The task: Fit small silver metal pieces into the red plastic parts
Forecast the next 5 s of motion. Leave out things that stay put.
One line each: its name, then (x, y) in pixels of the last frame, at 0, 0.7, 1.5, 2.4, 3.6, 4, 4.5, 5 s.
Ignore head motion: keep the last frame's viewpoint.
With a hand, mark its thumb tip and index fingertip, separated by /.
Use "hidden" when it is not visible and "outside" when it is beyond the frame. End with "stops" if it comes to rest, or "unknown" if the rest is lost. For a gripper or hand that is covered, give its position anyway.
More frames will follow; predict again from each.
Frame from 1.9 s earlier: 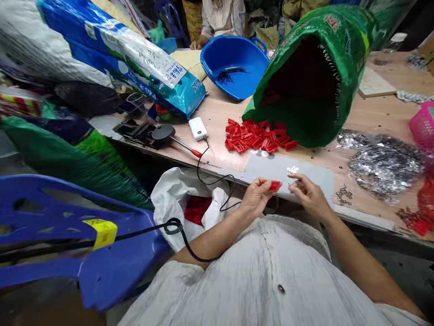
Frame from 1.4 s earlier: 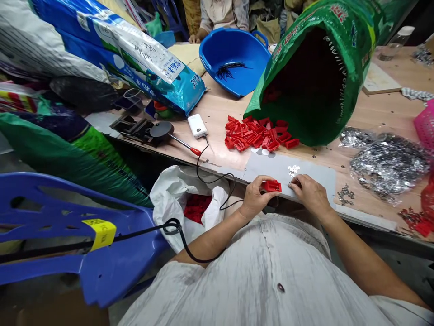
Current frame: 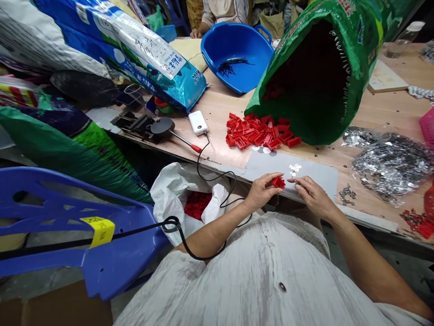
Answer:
red plastic part: (278, 183) (278, 182) (277, 181) (250, 185) hidden hidden hidden hidden
small yellow-handled metal pick: (298, 184) (296, 189) (300, 185) (300, 170) (305, 187) (371, 201) (372, 197) (310, 190)
left hand: (284, 191)/(284, 175) (280, 188)/(288, 177) (281, 179)/(277, 176) (250, 181)/(245, 186) (289, 192)/(288, 183) (285, 190)/(281, 181) (288, 193)/(284, 182) (293, 195)/(291, 184)
right hand: (296, 186)/(288, 183) (291, 189)/(285, 188) (297, 188)/(290, 180) (294, 168)/(289, 164) (295, 186)/(293, 183) (361, 198)/(361, 195) (367, 196)/(366, 192) (302, 190)/(298, 188)

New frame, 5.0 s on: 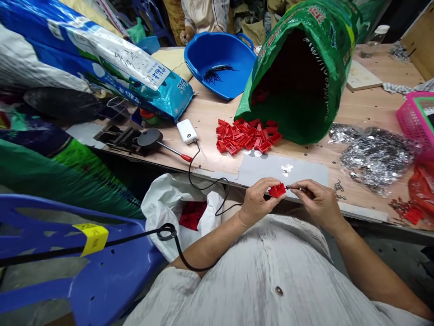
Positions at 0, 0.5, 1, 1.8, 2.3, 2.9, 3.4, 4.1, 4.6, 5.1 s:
red plastic part: (277, 190) (277, 192) (280, 197) (275, 198) (262, 186) (265, 183) (271, 182) stops
small yellow-handled metal pick: (302, 190) (298, 189) (296, 190) (291, 193) (290, 170) (289, 174) (292, 184) (291, 187) (289, 188) (283, 188)
left hand: (285, 196)/(283, 186) (285, 199)/(282, 187) (289, 203)/(288, 192) (281, 207)/(277, 194) (266, 190)/(263, 177) (268, 185)/(266, 171) (273, 183)/(271, 169) (277, 189)/(275, 178) (277, 189)/(279, 178) (276, 188)/(279, 180)
right hand: (294, 191)/(290, 189) (292, 191)/(285, 188) (285, 193)/(290, 193) (286, 199)/(285, 196) (286, 171)/(285, 172) (281, 178)/(282, 176) (281, 184)/(279, 186) (287, 188)/(279, 181) (285, 189)/(278, 187) (281, 188)/(277, 188)

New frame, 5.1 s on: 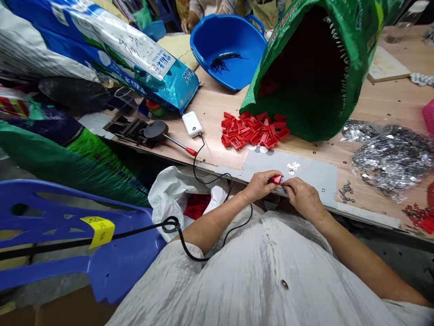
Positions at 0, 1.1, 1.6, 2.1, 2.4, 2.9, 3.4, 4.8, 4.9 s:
red plastic part: (276, 179) (273, 185) (190, 208) hidden hidden hidden hidden hidden hidden
red plastic part: hidden hidden hidden (270, 149) (273, 179) (274, 181) (277, 187) (279, 198) (276, 196)
small yellow-handled metal pick: (288, 187) (288, 186) (283, 150) (282, 151) (290, 186) (372, 204) (367, 202) (311, 189) (306, 188)
left hand: (280, 187)/(284, 179) (270, 178)/(270, 183) (198, 214)/(199, 203) (244, 189)/(242, 171) (278, 186)/(275, 174) (271, 180)/(274, 171) (272, 182)/(277, 177) (274, 194)/(280, 188) (273, 192)/(278, 186)
right hand: (286, 187)/(282, 186) (285, 183)/(275, 180) (279, 152)/(277, 146) (275, 153)/(273, 152) (281, 185)/(277, 182) (361, 200)/(359, 195) (357, 201)/(356, 198) unknown

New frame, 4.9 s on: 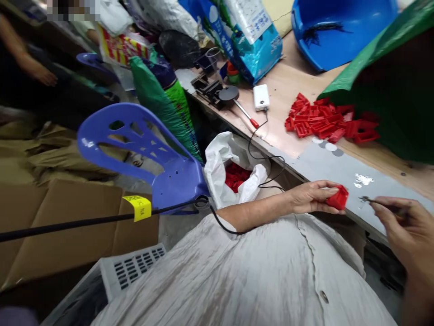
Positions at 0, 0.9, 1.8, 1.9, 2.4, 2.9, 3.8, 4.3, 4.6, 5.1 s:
red plastic part: (338, 197) (340, 200) (339, 199) (338, 203) (348, 196) (344, 199) (334, 185) (334, 183) (338, 181) (345, 185)
small yellow-handled metal pick: (385, 206) (368, 202) (371, 197) (370, 199) (377, 199) (373, 204) (374, 187) (372, 178) (379, 189) (374, 199)
left hand: (339, 193)/(343, 189) (344, 192)/(342, 193) (345, 192)/(340, 189) (347, 195)/(341, 193) (356, 204)/(356, 193) (352, 209)/(355, 199) (338, 191)/(340, 173) (339, 188)/(338, 172) (343, 186)/(340, 173) (349, 189)/(354, 174)
right hand: (370, 205)/(375, 201) (356, 199)/(350, 199) (353, 196)/(353, 199) (349, 199)/(354, 201) (357, 199)/(362, 202) (353, 201)/(354, 197) (367, 186)/(363, 185) (365, 177)/(365, 178) (362, 185)/(360, 185) (354, 197)/(349, 196)

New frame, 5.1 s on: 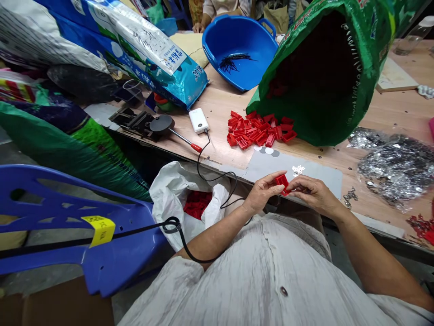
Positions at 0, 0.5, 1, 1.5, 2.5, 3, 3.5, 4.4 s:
red plastic part: (282, 184) (278, 180) (279, 180) (278, 180) (276, 186) (188, 199) hidden hidden
red plastic part: hidden hidden hidden hidden hidden hidden (285, 141) (279, 180)
small yellow-handled metal pick: (302, 188) (301, 188) (297, 188) (292, 188) (291, 186) (300, 152) (293, 145) (371, 199)
left hand: (284, 188)/(286, 173) (283, 188)/(286, 177) (283, 187)/(289, 177) (284, 188)/(286, 179) (274, 179)/(273, 185) (196, 203)/(196, 194) (236, 187)/(235, 178) (274, 174)/(279, 172)
right hand: (290, 193)/(288, 192) (295, 188)/(289, 181) (293, 188)/(286, 187) (290, 187)/(285, 186) (287, 185)/(277, 182) (295, 154)/(292, 147) (288, 144)/(286, 142) (361, 196)/(360, 193)

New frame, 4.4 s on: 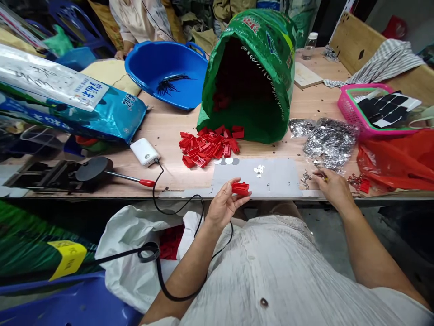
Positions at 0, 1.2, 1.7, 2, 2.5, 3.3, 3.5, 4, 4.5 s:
red plastic part: (240, 188) (249, 197) (251, 200) (251, 201) (255, 205) (252, 211) (246, 203) (239, 197) (237, 192)
small yellow-handled metal pick: (320, 176) (271, 192) (267, 195) (267, 194) (266, 191) (265, 197) (264, 194) (268, 164) (272, 165)
left hand: (232, 185)/(239, 180) (259, 204)/(254, 192) (260, 203)/(256, 193) (261, 204)/(254, 192) (265, 207)/(258, 197) (263, 221)/(255, 206) (254, 212)/(247, 198) (243, 199)/(238, 184) (247, 198)/(239, 182)
right hand: (313, 176)/(312, 173) (266, 195)/(263, 194) (262, 198)/(258, 199) (262, 196)/(258, 197) (257, 199)/(263, 196) (259, 209)/(259, 200) (258, 201)/(256, 195) (265, 167)/(263, 167) (263, 173)/(265, 168)

